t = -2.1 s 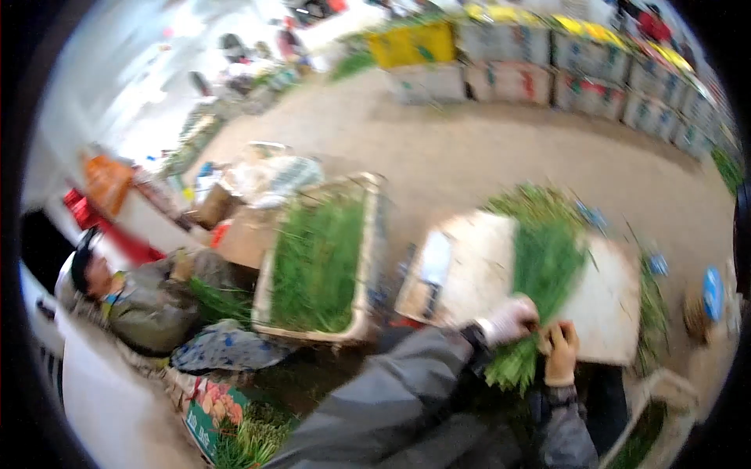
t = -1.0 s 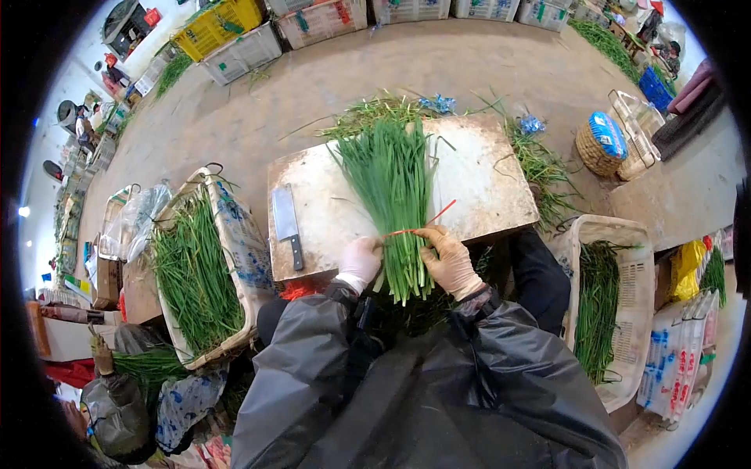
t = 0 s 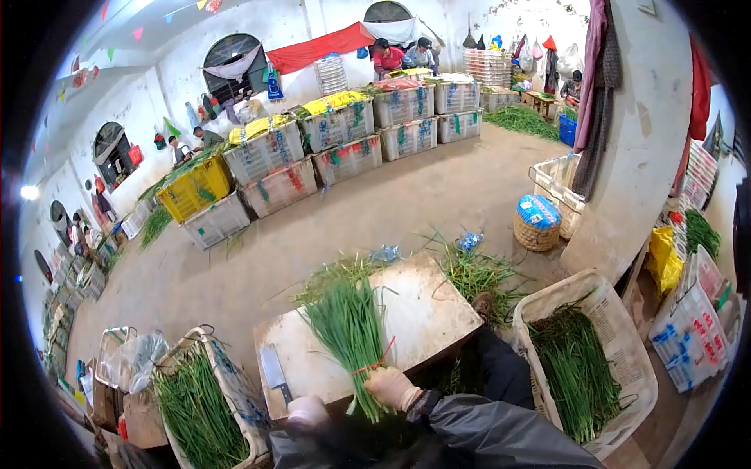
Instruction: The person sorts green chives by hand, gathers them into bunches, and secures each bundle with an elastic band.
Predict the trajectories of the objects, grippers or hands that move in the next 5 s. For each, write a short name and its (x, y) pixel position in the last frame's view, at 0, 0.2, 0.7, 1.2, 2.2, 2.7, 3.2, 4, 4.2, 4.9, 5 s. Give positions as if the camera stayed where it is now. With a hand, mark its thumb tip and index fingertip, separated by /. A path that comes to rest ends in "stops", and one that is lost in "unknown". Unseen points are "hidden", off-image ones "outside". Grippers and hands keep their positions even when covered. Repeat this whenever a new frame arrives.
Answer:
bunch of green chives: (354, 340) (353, 341) (355, 342) (355, 346) (349, 354) (304, 280) (332, 317) (363, 332) (334, 304) (340, 336) (340, 336)
red tie band: (371, 366) (370, 365) (371, 367) (367, 367) (364, 379) (367, 360) (386, 369) (380, 356) (379, 352) (363, 354) (364, 354)
left hand: (324, 413)/(318, 410) (326, 397)/(320, 396) (370, 386)/(349, 374) (366, 385)/(355, 375) (357, 374)/(364, 371) (349, 351)/(332, 327) (365, 371)/(354, 352) (360, 363)/(353, 342) (357, 365)/(349, 346) (363, 368)/(364, 363) (365, 368)/(363, 364)
right hand: (373, 388)/(375, 387) (374, 390)/(375, 388) (371, 398)/(372, 397) (409, 395)/(412, 384) (358, 386)/(357, 379) (340, 352)/(332, 322) (356, 366)/(351, 350) (370, 369)/(365, 354) (375, 367)/(368, 353) (372, 345)/(376, 342) (371, 343)/(373, 343)

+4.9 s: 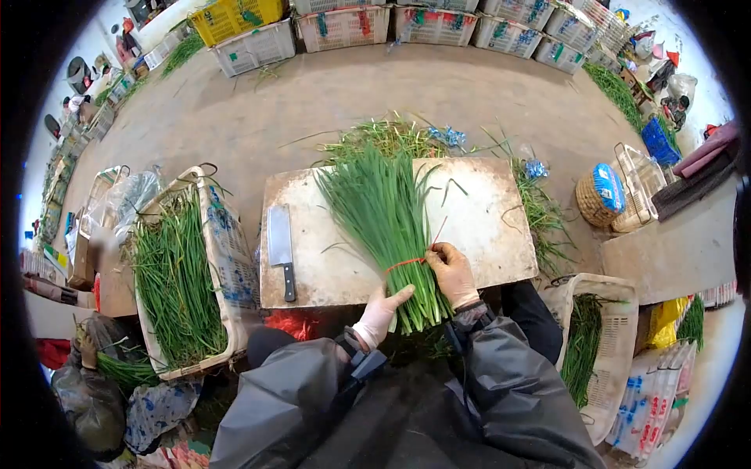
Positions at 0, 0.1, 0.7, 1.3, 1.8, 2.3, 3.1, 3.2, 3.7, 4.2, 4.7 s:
bunch of green chives: (391, 229) (390, 228) (371, 227) (360, 274) (361, 277) (362, 276) (364, 276) (366, 276) (356, 264) (348, 260) (349, 263)
red tie band: (410, 261) (409, 261) (401, 254) (383, 304) (368, 341) (370, 337) (374, 330) (376, 329) (409, 280) (399, 290) (396, 290)
left hand: (411, 286)/(409, 275) (414, 288)/(407, 275) (416, 295)/(408, 294) (397, 288)/(413, 259) (394, 292)/(406, 268) (395, 300)/(413, 259) (396, 296)/(415, 261) (397, 296)/(416, 260) (402, 291)/(408, 252) (387, 290)/(388, 244) (302, 259)/(299, 264)
right hand: (427, 256)/(430, 251) (425, 252)/(425, 250) (404, 268)/(406, 264) (392, 336)/(397, 330) (443, 278)/(432, 267) (513, 265)/(508, 262) (513, 309)/(513, 308) (529, 295)/(529, 288) (427, 314)/(438, 265) (406, 303)/(408, 248) (406, 304)/(409, 250)

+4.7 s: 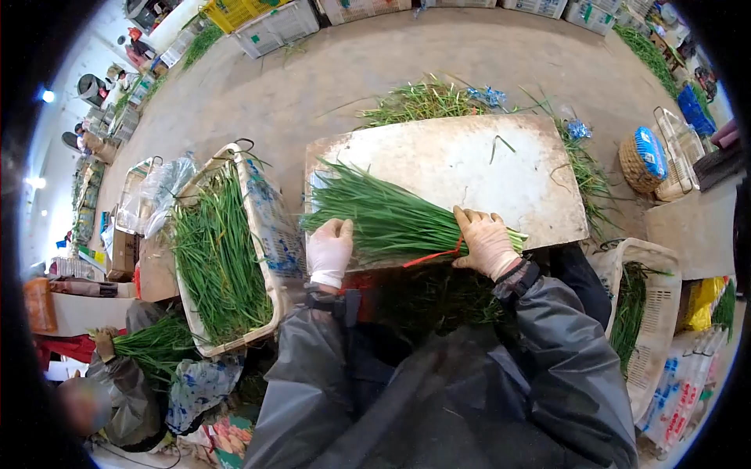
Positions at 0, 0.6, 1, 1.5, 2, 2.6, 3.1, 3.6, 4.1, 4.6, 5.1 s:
bunch of green chives: (399, 223) (404, 218) (388, 216) (396, 219) (399, 222) (399, 228) (394, 229) (384, 232) (367, 226) (363, 227) (380, 233)
red tie band: (448, 250) (449, 250) (451, 248) (449, 250) (448, 257) (440, 279) (437, 280) (447, 266) (428, 288) stops
left hand: (349, 220)/(346, 227) (374, 221)/(383, 224) (387, 223)/(389, 237) (360, 277)/(358, 275) (412, 263)/(409, 260) (430, 243)/(417, 228) (421, 226)/(413, 207) (419, 236)/(412, 226) (413, 235)/(406, 228) (398, 211)/(395, 211) (373, 198)/(378, 200)
right hand: (458, 264)/(460, 207) (459, 264)/(460, 210) (459, 263)/(459, 206) (459, 261)/(461, 206) (458, 265)/(460, 212) (459, 254)/(454, 227) (454, 276)/(450, 233) (423, 219)/(426, 212) (417, 206)/(417, 204) (416, 216)/(416, 213) (415, 223)/(416, 216)

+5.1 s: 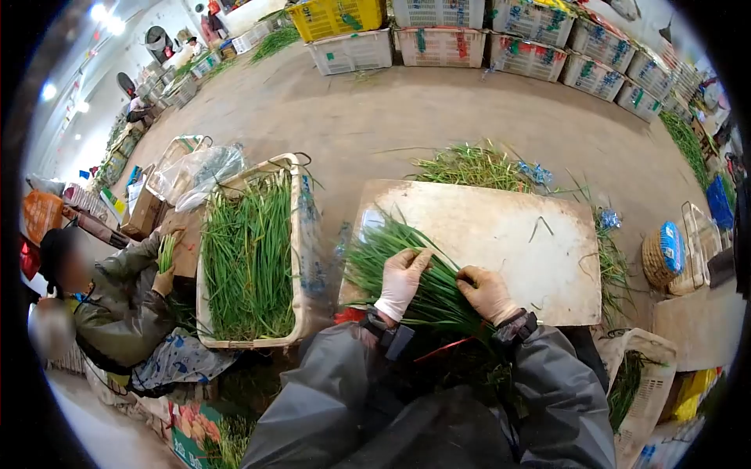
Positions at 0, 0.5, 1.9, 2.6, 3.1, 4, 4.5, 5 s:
bunch of green chives: (425, 285) (438, 291) (441, 293) (440, 287) (433, 281) (425, 281) (428, 279) (434, 280)
red tie band: (452, 345) (462, 341) hidden (487, 292) (490, 295) (488, 303) (487, 308) (484, 310)
left hand: (428, 253)/(431, 256) (423, 251)/(430, 263) (471, 323)/(499, 296) (483, 311)/(485, 289) (476, 303)/(483, 279) (483, 309)/(504, 273) (491, 299)/(501, 279) (492, 306)/(501, 293)
right hand: (458, 284)/(460, 277) (470, 295)/(471, 288) (511, 390)/(518, 384) (512, 377)/(519, 372) (481, 326)/(478, 316) (484, 321)/(487, 331) (492, 314)/(496, 329) (479, 327)/(479, 336)

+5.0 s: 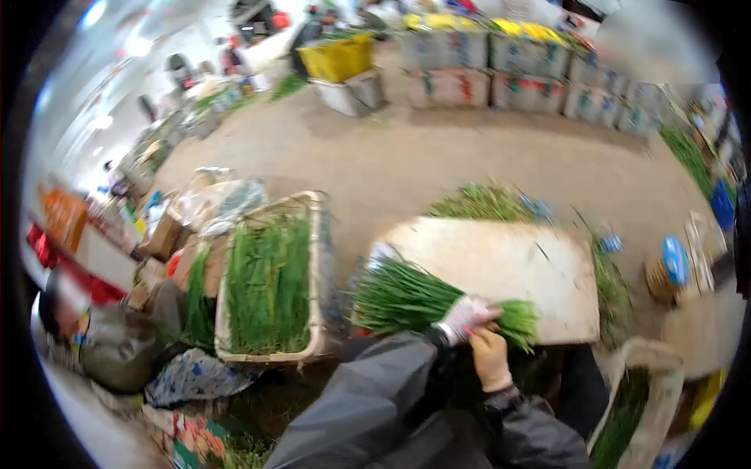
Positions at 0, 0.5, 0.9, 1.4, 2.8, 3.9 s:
bunch of green chives: (437, 301) (454, 310) (454, 313) (468, 312) (469, 362) (495, 370)
red tie band: (481, 325) (491, 339) (493, 339) (493, 359) (440, 301) (432, 298)
left hand: (490, 324)/(498, 311) (498, 331)/(503, 321) (495, 343)/(511, 309) (486, 330)/(497, 294) (424, 316)/(450, 282) (417, 312)/(444, 279)
right hand: (475, 337)/(475, 345) (474, 356)/(478, 365) (496, 355)/(493, 356) (484, 412)/(488, 400) (564, 382)/(560, 380) (559, 394)/(555, 395)

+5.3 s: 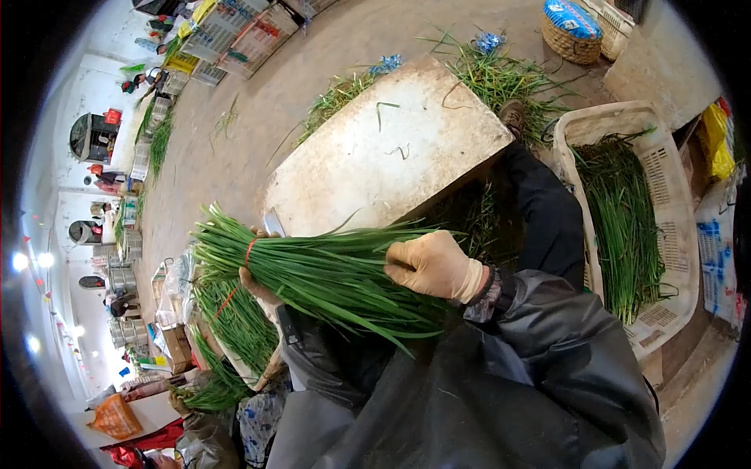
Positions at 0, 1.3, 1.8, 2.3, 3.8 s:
bunch of green chives: (329, 272) (329, 271) (330, 271) (346, 234) (302, 252)
red tie band: (249, 252) (244, 255) (245, 253) (243, 287) (243, 295)
left hand: (241, 272)/(252, 229) (238, 275)/(247, 233) (239, 273)/(248, 231) (273, 252)/(265, 241) (271, 261)/(273, 249)
right hand: (389, 273)/(393, 261) (434, 230)/(434, 234) (409, 248)/(409, 233) (449, 198)/(447, 194) (499, 195)/(499, 169)

